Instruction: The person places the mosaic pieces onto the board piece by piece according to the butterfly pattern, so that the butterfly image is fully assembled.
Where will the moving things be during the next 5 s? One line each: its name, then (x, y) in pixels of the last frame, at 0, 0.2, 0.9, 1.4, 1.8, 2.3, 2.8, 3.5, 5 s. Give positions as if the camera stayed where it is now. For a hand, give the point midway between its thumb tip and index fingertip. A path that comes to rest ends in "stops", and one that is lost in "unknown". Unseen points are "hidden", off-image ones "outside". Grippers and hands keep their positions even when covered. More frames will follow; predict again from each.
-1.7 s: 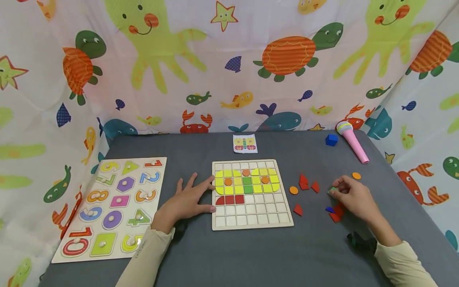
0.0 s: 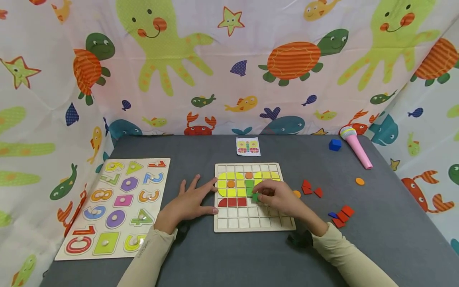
red square tile: (348, 210) (348, 210) (348, 210) (348, 210) (348, 210) (348, 210) (348, 210) (351, 210) (264, 199)
right hand: (257, 195) (254, 198) (252, 200) (271, 199) (291, 201) (318, 204) (341, 205) (349, 210) (267, 197)

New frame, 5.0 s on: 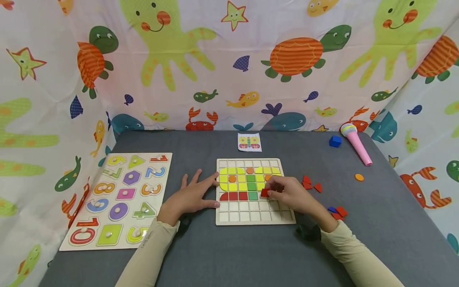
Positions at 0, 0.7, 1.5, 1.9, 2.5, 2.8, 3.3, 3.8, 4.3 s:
red square tile: (342, 212) (342, 212) (342, 212) (342, 212) (342, 212) (343, 210) (339, 205) (303, 193) (277, 192)
right hand: (268, 191) (263, 195) (299, 193) (326, 197) (339, 207) (340, 209) (336, 204) (302, 193) (279, 191)

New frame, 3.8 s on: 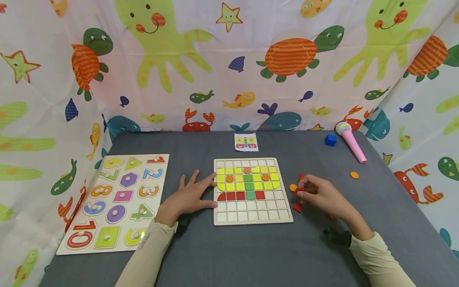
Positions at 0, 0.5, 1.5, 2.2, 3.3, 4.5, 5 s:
red square tile: (299, 191) (274, 191) (269, 194) stops
red quarter-circle tile: (314, 186) (314, 186) (314, 186) (314, 186) (292, 187) (279, 194) (278, 194)
right hand: (299, 192) (276, 190) (279, 189) (310, 185) (293, 184) (284, 187) (301, 177)

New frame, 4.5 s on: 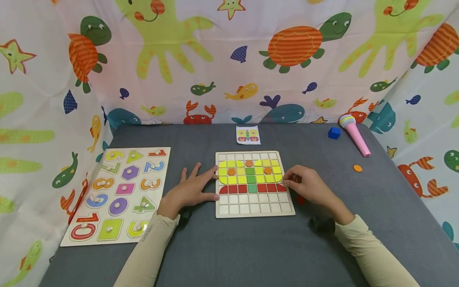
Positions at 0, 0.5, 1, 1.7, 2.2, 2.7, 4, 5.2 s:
red quarter-circle tile: (305, 171) (305, 171) (307, 171) (320, 175) (314, 176) (284, 174) (225, 197) (224, 198)
right hand: (286, 181) (304, 170) (307, 175) (316, 178) (313, 177) (285, 175) (227, 194) (253, 190)

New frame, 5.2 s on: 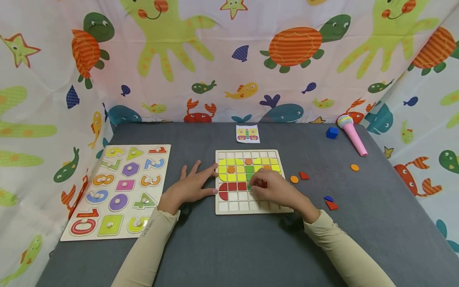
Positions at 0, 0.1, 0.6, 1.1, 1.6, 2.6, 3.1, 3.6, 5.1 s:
orange round tile: (294, 179) (294, 179) (295, 180) (295, 180) (271, 180) (233, 196) stops
right hand: (252, 187) (259, 186) (289, 177) (294, 179) (272, 179) (235, 194) (237, 193) (264, 184) (299, 177)

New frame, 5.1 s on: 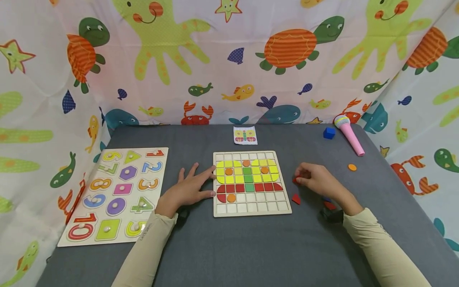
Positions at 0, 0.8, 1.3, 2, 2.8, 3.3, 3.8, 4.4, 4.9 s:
red quarter-circle tile: (296, 179) (258, 190) (241, 197) stops
small blue tile: (326, 199) (326, 199) (326, 199) (326, 199) hidden hidden (327, 199) (295, 190) (262, 192)
right hand: (296, 178) (260, 189) (244, 194) (242, 196) (291, 191) (321, 194) (325, 198) (293, 189) (265, 192)

